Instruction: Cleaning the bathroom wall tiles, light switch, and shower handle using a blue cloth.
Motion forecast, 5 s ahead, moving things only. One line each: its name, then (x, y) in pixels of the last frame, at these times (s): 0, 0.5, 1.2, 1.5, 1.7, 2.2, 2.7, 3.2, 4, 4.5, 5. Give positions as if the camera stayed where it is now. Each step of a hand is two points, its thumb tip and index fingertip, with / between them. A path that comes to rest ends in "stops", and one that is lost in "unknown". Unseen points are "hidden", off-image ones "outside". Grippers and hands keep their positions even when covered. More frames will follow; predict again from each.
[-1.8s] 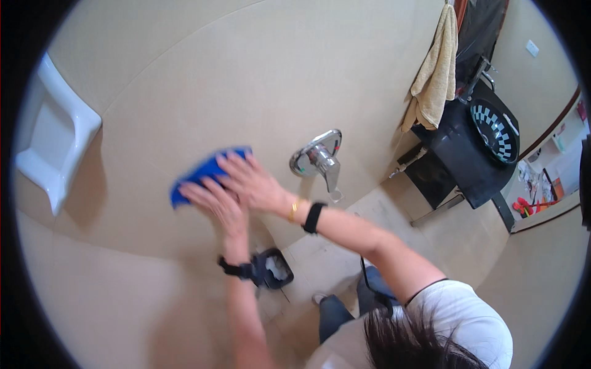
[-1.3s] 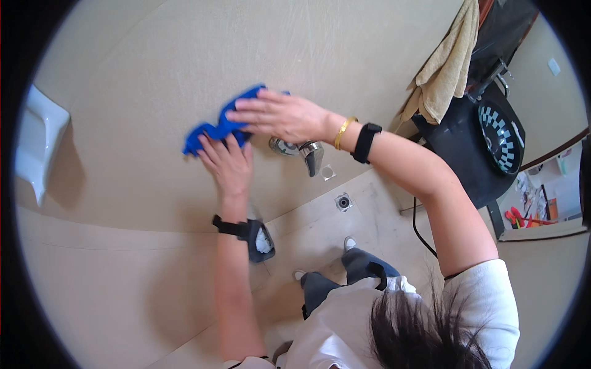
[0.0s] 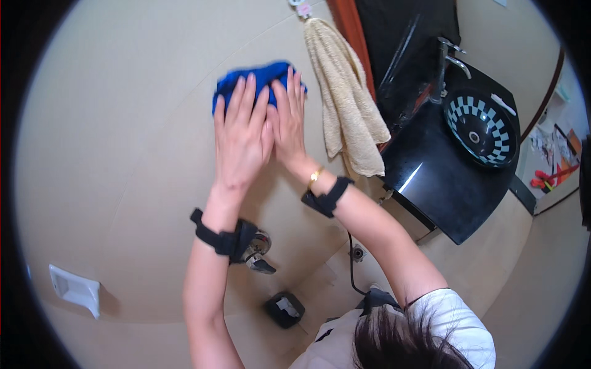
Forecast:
blue cleaning cloth: (259, 85) (250, 148) (304, 159) (266, 214) (254, 233) (275, 234) (245, 250) (260, 256) (256, 264) (255, 261) (240, 262)
left hand: (263, 121)/(267, 87) (272, 198)/(250, 161) (301, 201)/(307, 171) (264, 251)/(265, 228) (242, 258)/(239, 245) (253, 261)/(250, 249) (236, 253)/(256, 243) (238, 258)/(261, 249) (246, 267)/(258, 261) (251, 268)/(260, 264) (238, 269)/(243, 261)
right hand: (265, 109)/(274, 82) (246, 168)/(253, 148) (288, 173)/(311, 159) (264, 220)/(272, 211) (263, 237)/(263, 223) (275, 238)/(278, 232) (248, 258)/(255, 240) (261, 257)/(269, 243) (256, 272)/(257, 259) (256, 267)/(260, 252) (242, 270)/(241, 256)

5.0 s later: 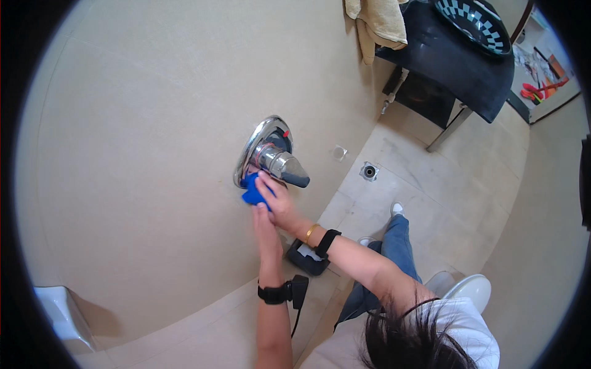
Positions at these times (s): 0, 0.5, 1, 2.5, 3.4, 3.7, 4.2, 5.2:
blue cleaning cloth: (256, 191) (298, 134) (303, 211) (270, 204) (299, 146) (306, 137) (330, 104) (350, 119)
left hand: (254, 205)/(257, 194) (285, 184)/(291, 175) (299, 215)/(301, 208) (282, 200)/(267, 204) (299, 156)/(295, 147) (308, 152)/(302, 145) (331, 119)/(329, 107) (348, 131)/(351, 119)
right hand: (260, 202)/(257, 180) (303, 147)/(299, 125) (305, 219)/(299, 204) (294, 195)/(281, 196) (319, 158)/(313, 152) (319, 147)/(313, 138) (334, 111)/(337, 97) (350, 126)/(354, 111)

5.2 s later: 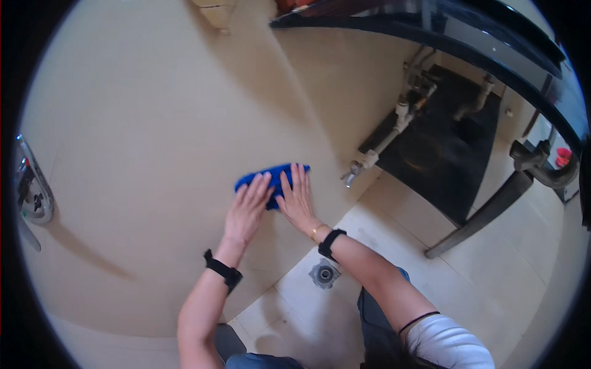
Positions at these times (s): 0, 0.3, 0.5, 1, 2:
blue cleaning cloth: (272, 182) (283, 100) (285, 158) (231, 220) (160, 241)
left hand: (261, 203)/(269, 182) (278, 128)/(285, 100) (276, 179)/(284, 157) (228, 241)/(227, 227) (178, 257)/(156, 256)
right hand: (277, 195)/(281, 169) (289, 125)/(299, 94) (287, 175)/(298, 149) (242, 232)/(233, 213) (172, 252)/(153, 244)

